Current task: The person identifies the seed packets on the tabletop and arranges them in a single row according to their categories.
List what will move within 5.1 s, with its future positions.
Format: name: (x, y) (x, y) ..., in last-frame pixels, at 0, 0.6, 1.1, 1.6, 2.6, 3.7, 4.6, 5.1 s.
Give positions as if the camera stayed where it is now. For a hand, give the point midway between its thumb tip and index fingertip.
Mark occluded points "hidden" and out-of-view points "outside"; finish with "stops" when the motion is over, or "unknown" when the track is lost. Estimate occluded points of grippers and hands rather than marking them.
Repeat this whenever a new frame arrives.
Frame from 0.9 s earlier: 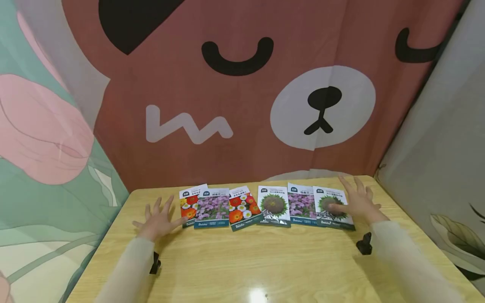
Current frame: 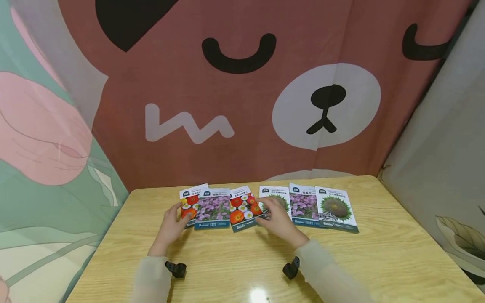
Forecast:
red poppy seed packet: (192, 205) (192, 204) (193, 204) (193, 204) (193, 203) (190, 195) (200, 210) (196, 224)
left hand: (187, 209) (186, 211) (184, 209) (183, 212) (184, 211) (174, 201) (179, 208) (177, 212)
right hand: (257, 209) (216, 218) (197, 219) (189, 221) (196, 220) (207, 198) (218, 201) (216, 219)

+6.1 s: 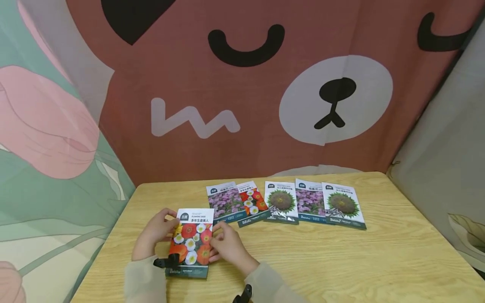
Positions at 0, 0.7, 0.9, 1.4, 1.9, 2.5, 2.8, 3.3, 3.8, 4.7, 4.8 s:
red poppy seed packet: (191, 242) (185, 250) (186, 251) (185, 253) (185, 254) (186, 254) (185, 254) stops
left hand: (179, 219) (175, 230) (176, 233) (175, 236) (175, 237) unknown
right hand: (210, 238) (204, 246) (204, 248) (203, 250) (203, 249) (204, 250) (203, 249) (203, 246) (207, 241) (246, 210) (249, 209)

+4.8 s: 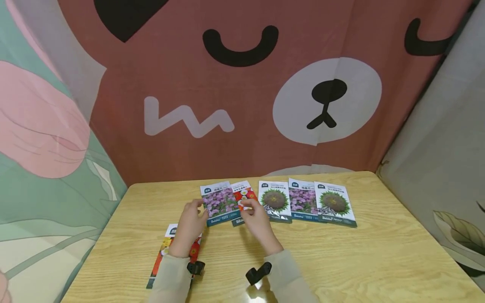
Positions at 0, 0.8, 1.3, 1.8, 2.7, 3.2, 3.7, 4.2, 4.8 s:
red poppy seed packet: (246, 201) (246, 201) (246, 201) (249, 199) (254, 203) (239, 214) (230, 224) (237, 237) (236, 240)
left hand: (207, 206) (236, 218) (239, 219) (241, 222) (243, 218) (217, 205) (211, 201) (220, 209) (221, 208)
right hand: (243, 208) (258, 204) (260, 205) (266, 203) (272, 198) (262, 212) (256, 220) (258, 207) (255, 211)

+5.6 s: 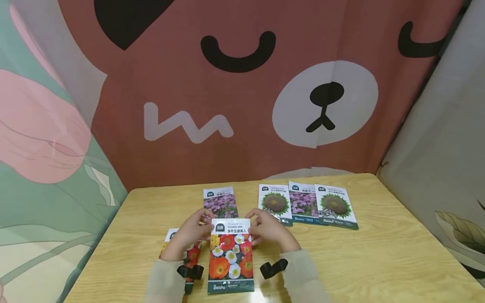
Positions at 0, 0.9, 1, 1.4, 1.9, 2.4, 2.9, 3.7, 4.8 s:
red poppy seed packet: (231, 255) (221, 255) (220, 256) stops
left hand: (216, 222) (208, 228) (207, 227) (207, 227) (208, 230) (208, 230) (208, 228) (201, 204) (206, 208)
right hand: (248, 225) (240, 227) (239, 227) (237, 227) (236, 230) (236, 233) (237, 230) (243, 205) (238, 206)

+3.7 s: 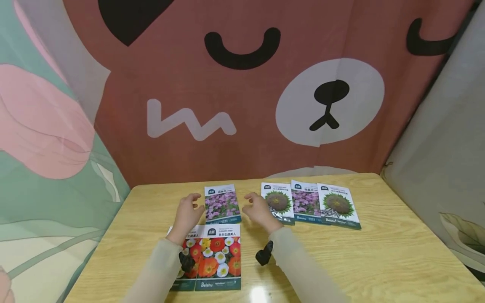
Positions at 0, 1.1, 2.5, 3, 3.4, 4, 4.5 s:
purple flower seed packet: (222, 205) (221, 202) (234, 203) (246, 218) (252, 225) (258, 231) (261, 238)
left hand: (203, 201) (208, 206) (217, 207) (229, 220) (234, 227) (240, 231) (243, 237)
right hand: (245, 203) (240, 204) (251, 207) (265, 217) (270, 224) (275, 226) (281, 235)

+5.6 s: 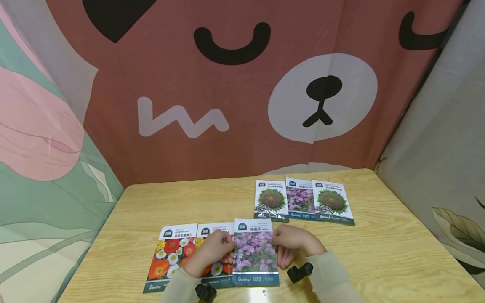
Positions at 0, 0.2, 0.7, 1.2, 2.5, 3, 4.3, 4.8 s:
left hand: (238, 249) (238, 250) (237, 250) (236, 251) (241, 239) (267, 218) (301, 213) (296, 205)
right hand: (274, 247) (274, 248) (275, 247) (274, 247) (286, 230) (302, 211) (311, 209) unknown

